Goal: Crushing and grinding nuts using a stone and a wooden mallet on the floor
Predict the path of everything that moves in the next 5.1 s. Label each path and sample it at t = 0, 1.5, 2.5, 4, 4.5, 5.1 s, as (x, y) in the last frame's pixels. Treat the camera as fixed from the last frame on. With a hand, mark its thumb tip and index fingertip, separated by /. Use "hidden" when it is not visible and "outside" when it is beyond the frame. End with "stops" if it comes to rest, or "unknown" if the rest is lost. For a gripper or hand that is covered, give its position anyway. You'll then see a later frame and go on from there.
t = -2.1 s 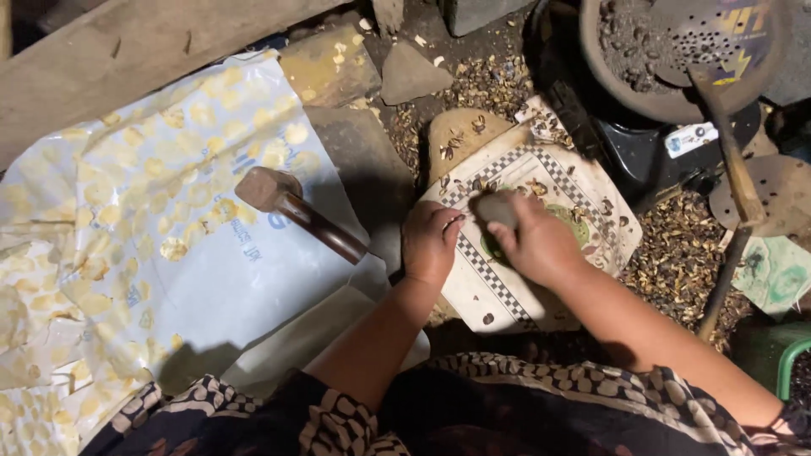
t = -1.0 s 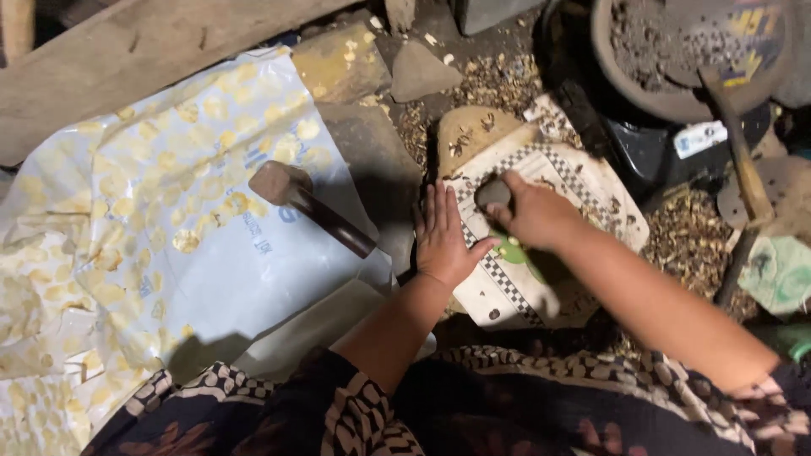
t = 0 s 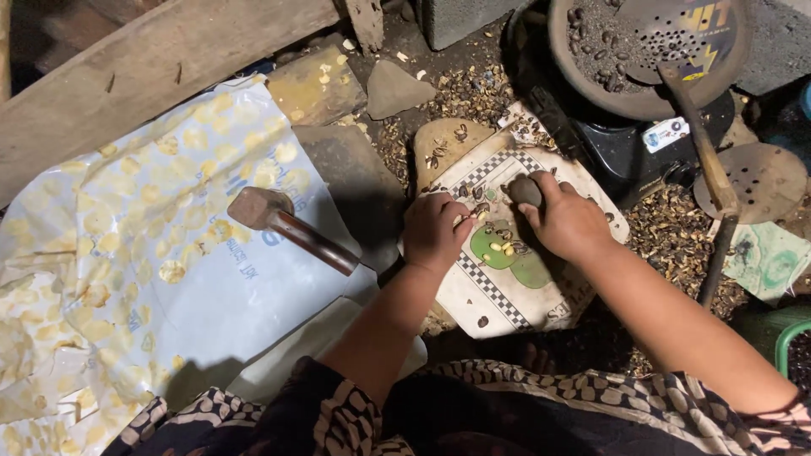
round grey stone: (525, 191) (550, 207) stops
mallet with brown handle: (281, 223) (281, 223) (281, 223) (268, 211) (249, 223) (240, 254)
left hand: (471, 220)/(465, 211) (466, 205)/(460, 207) (467, 244)/(470, 245) (237, 266)/(228, 260) (236, 265)/(224, 263) (198, 283)/(194, 281)
right hand: (523, 211)/(532, 180) (512, 262)/(514, 254) (471, 233)/(474, 225) (262, 236)/(291, 221) (234, 253)/(257, 283) (231, 277)/(262, 258)

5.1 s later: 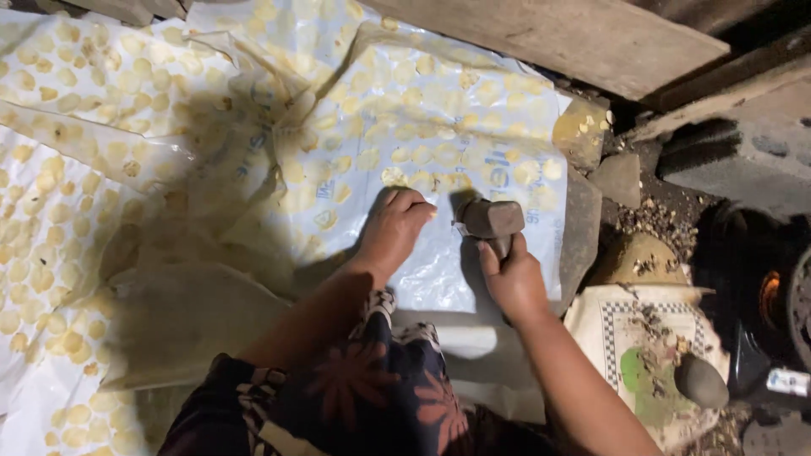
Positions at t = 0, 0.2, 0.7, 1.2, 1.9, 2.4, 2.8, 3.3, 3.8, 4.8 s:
mallet with brown handle: (495, 228) (544, 202) (487, 203) (536, 174) (485, 180) (420, 178) (417, 166) (369, 175) (384, 178) (398, 215)
left hand: (432, 216)/(432, 213) (449, 210)/(442, 205) (412, 222)/(412, 208) (413, 213)/(408, 202) (387, 211)/(385, 205) (359, 233)/(359, 226) (354, 189)/(347, 171) (348, 240)/(334, 211) (365, 230)/(367, 216) (342, 224)/(329, 201)
right hand: (485, 244)/(507, 245) (519, 222)/(526, 243) (474, 219)/(497, 224) (503, 206)/(512, 222) (457, 206)/(469, 222) (410, 210)/(439, 206) (412, 195)/(427, 207) (373, 200)/(399, 196) (386, 201)/(406, 201) (404, 244)/(428, 244)

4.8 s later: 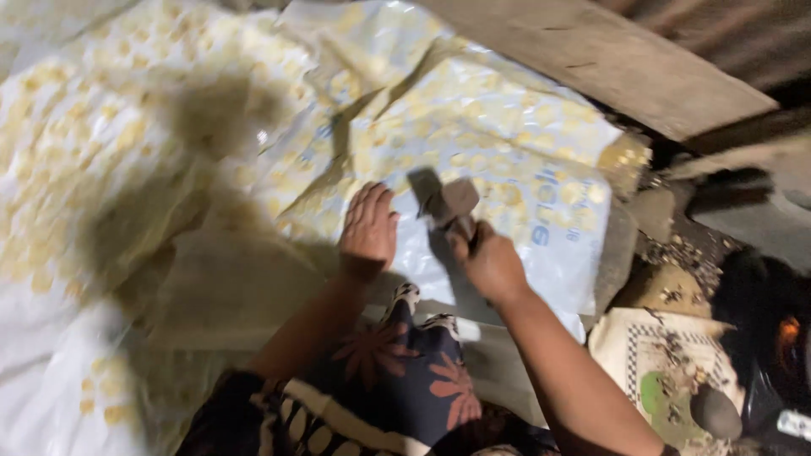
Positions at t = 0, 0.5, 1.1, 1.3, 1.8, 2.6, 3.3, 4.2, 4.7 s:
mallet with brown handle: (456, 213) (581, 245) (596, 270) stops
left hand: (399, 215)/(392, 192) (444, 208)/(419, 165) (430, 234)/(425, 168) (523, 289)/(543, 223) (539, 402)/(563, 348) (538, 383)/(564, 352) (530, 379)/(557, 329) (529, 388)/(559, 336) (525, 390)/(560, 340)
right hand: (457, 240)/(476, 245) (562, 267)/(577, 272) outside outside outside outside outside outside outside

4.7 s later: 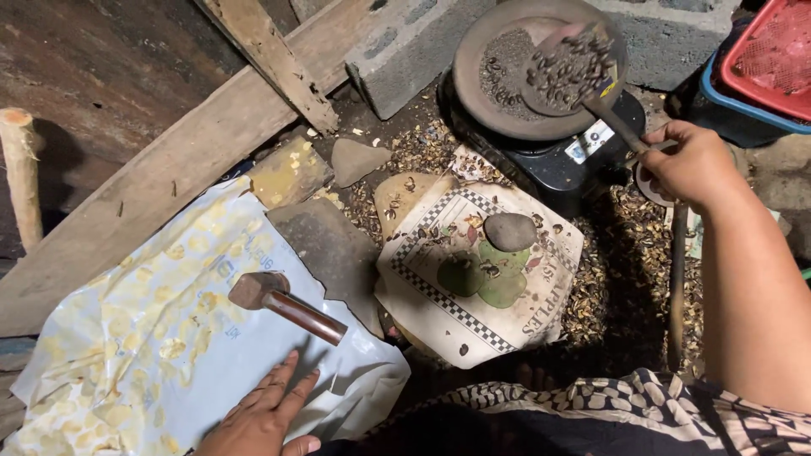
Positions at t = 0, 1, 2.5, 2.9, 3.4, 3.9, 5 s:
perforated ladle with wooden handle: (602, 111) (559, 116) (563, 107) (554, 119) (580, 102) (564, 118) (565, 118)
left hand: (316, 441)/(313, 371) (322, 438)/(319, 369) (306, 431)/(318, 371) (304, 430)/(318, 372) (321, 435)/(314, 369) (320, 436)/(316, 371) (319, 400)/(331, 376)
right hand: (642, 152)/(646, 146) (601, 147)/(601, 142) (603, 145)/(605, 143) (597, 154)/(597, 150) (625, 146)/(625, 141) (603, 153)/(607, 150) (598, 114)/(612, 108)

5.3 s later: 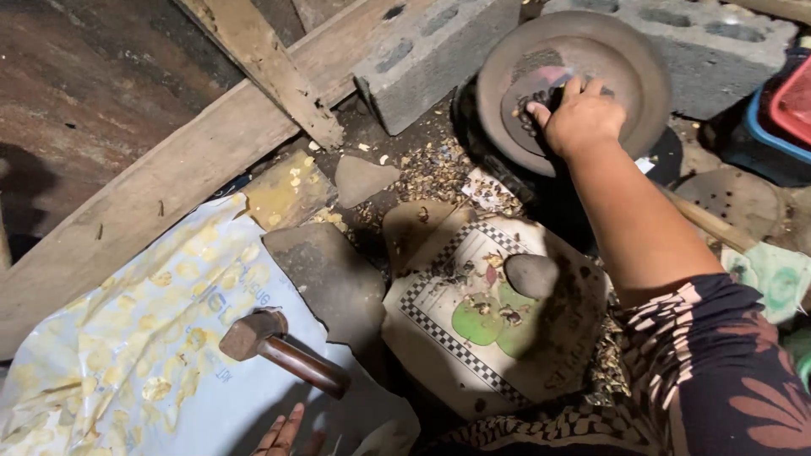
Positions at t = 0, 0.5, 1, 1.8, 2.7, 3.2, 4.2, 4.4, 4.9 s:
round grey stone: (531, 275) (531, 275) (531, 275) (519, 298) (493, 295) (494, 277) (489, 298) (466, 295) (469, 290)
left hand: (319, 439)/(298, 403) (388, 382)/(417, 327) (442, 278)/(452, 290) (491, 315)/(488, 302) (467, 308)/(463, 289) (467, 297)/(464, 289) (457, 304)/(451, 297) (452, 305)/(447, 294) (454, 299)/(449, 292)
right hand: (534, 102)/(576, 89) (581, 88)/(574, 89) (477, 318)/(468, 302) (517, 322)/(517, 285) (495, 322)/(489, 288) (495, 295)/(498, 267) (493, 322)/(487, 284) (473, 312)/(466, 278) (477, 317)/(468, 284)

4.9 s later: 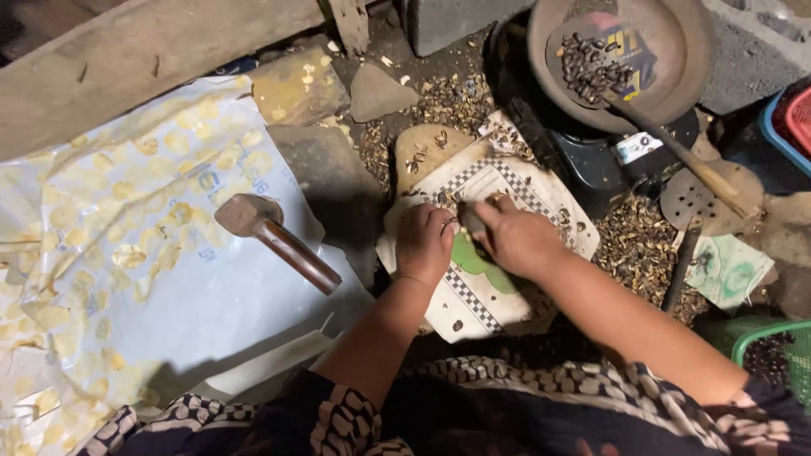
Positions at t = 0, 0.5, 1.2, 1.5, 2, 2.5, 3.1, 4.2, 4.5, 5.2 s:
round grey stone: (474, 217) (475, 210) (461, 214) (475, 203) (504, 218) (480, 227) (478, 209) (459, 204) (461, 222) (452, 209)
left hand: (453, 228)/(450, 219) (444, 230)/(444, 211) (440, 237)/(438, 217) (442, 232)/(440, 222) (459, 233)/(453, 223) (456, 227)/(454, 214) (456, 232)/(453, 216) (429, 228)/(430, 215) (443, 228)/(436, 216) (427, 232)/(434, 221)
right hand: (477, 242)/(474, 211) (472, 227)/(477, 195) (464, 236)/(461, 204) (475, 215)/(477, 191) (499, 224)/(509, 203) (483, 241)/(495, 220) (478, 232)/(482, 204) (459, 227)/(465, 200) (463, 241)/(466, 212) (448, 231)/(456, 203)

